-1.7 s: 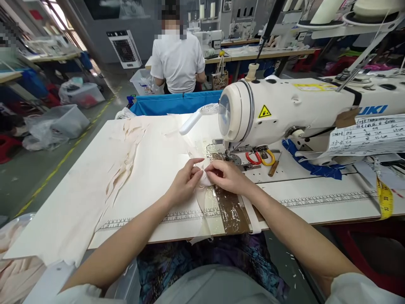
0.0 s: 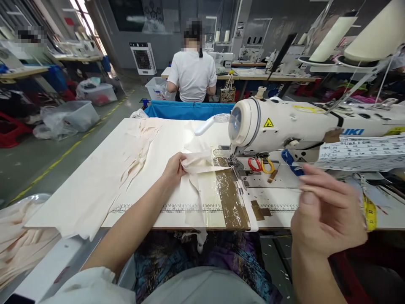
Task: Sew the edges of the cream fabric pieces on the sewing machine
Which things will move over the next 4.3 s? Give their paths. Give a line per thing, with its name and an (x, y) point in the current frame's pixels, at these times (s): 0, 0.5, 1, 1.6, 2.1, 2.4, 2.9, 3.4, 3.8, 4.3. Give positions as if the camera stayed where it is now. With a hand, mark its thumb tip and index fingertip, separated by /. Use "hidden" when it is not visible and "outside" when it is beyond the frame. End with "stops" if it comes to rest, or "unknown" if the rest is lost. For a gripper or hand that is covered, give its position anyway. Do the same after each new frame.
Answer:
cream fabric piece: (197, 164) (193, 175) (185, 176) (186, 177) (186, 178) (196, 160) (197, 161) (198, 158) (203, 157) (205, 156)
left hand: (186, 159)/(184, 158) (183, 169)/(182, 170) (172, 183)/(174, 174) (173, 187)/(178, 174) (173, 175)/(172, 175) (179, 145)/(179, 146) (181, 156)/(180, 158) unknown
right hand: (298, 188)/(301, 183) (220, 226)/(214, 232) (241, 236)/(232, 239) (300, 192)/(307, 186) (196, 164)/(196, 152) (212, 170)/(207, 168) (223, 164)/(215, 161) (219, 167)/(213, 166) (227, 169)/(213, 158) (219, 174)/(209, 164)

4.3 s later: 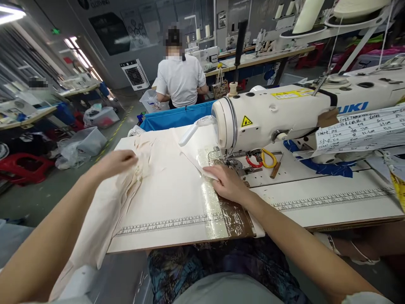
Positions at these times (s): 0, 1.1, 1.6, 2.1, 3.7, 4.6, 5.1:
cream fabric piece: (196, 165) (206, 136) (206, 138) (205, 138) hidden hidden hidden
left hand: (136, 158)/(133, 163) (221, 146)/(223, 142) (222, 148)/(223, 139) (222, 148)/(223, 137) unknown
right hand: (213, 180)/(202, 171) (242, 237)/(244, 255) (235, 238)/(238, 261) (238, 239)/(242, 262) (287, 192)/(276, 188) (281, 196)/(270, 189) (278, 195)/(269, 190)

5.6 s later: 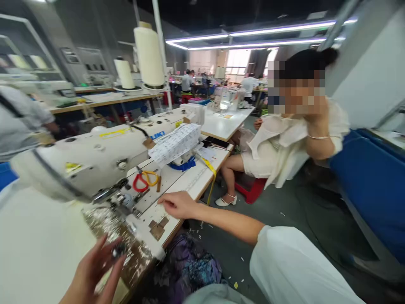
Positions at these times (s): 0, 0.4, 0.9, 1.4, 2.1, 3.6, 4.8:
metal bobbin case: (118, 250) (103, 245) (94, 250) (128, 242) (131, 236) (143, 251) (124, 257)
left hand: (129, 258)/(116, 233) (104, 251)/(101, 239) (87, 253)/(99, 244) (128, 240)/(138, 231) (133, 238)/(135, 230) (145, 250)/(150, 242) (128, 258)/(130, 251)
right hand: (166, 205)/(160, 206) (154, 122)/(150, 116) (146, 100)/(149, 105) (139, 247)/(129, 240) (141, 239)/(136, 233) (146, 219)/(151, 223) (153, 216)/(144, 221)

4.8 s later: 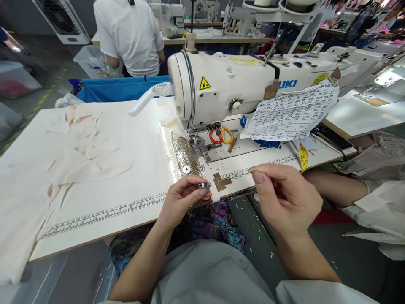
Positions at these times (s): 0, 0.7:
metal bobbin case: (202, 186) (190, 210)
left hand: (206, 189)/(206, 184) (192, 213)/(192, 202)
right hand: (253, 174)/(248, 173) (242, 182)/(244, 192)

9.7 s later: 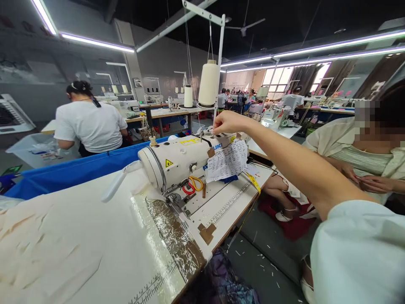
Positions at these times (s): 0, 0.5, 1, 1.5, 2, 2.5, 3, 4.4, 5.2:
cream fabric piece: hidden hidden hidden hidden hidden outside outside outside (195, 273)
wooden-handled awl: (204, 190) (204, 190) (204, 190) (203, 188) (225, 205) (227, 261) (257, 278) (264, 274) (246, 265)
right hand: (210, 132)/(212, 132) (210, 131)/(199, 131) (213, 184)/(208, 181) (202, 190)/(201, 188) (226, 212)/(224, 209) (222, 280)/(217, 276) (254, 295)/(238, 283) (261, 293)/(249, 291) (236, 270)/(233, 281)

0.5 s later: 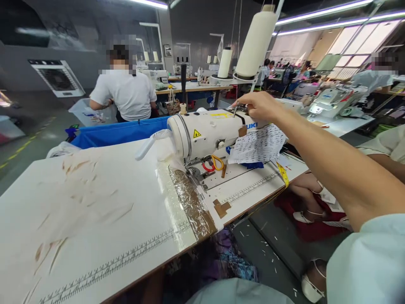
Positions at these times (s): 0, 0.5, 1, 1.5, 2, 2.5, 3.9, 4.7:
cream fabric piece: hidden hidden hidden hidden (248, 283) outside (268, 298) (207, 237)
wooden-handled awl: (224, 170) (224, 170) (224, 170) (245, 190) (239, 239) (271, 264) (284, 265) (259, 248)
right hand: (248, 108)/(233, 107) (239, 167)/(233, 163) (223, 171)/(222, 169) (246, 197)/(243, 194) (232, 252)/(226, 247) (264, 275)/(248, 259) (276, 278)/(262, 271) (247, 249)/(241, 256)

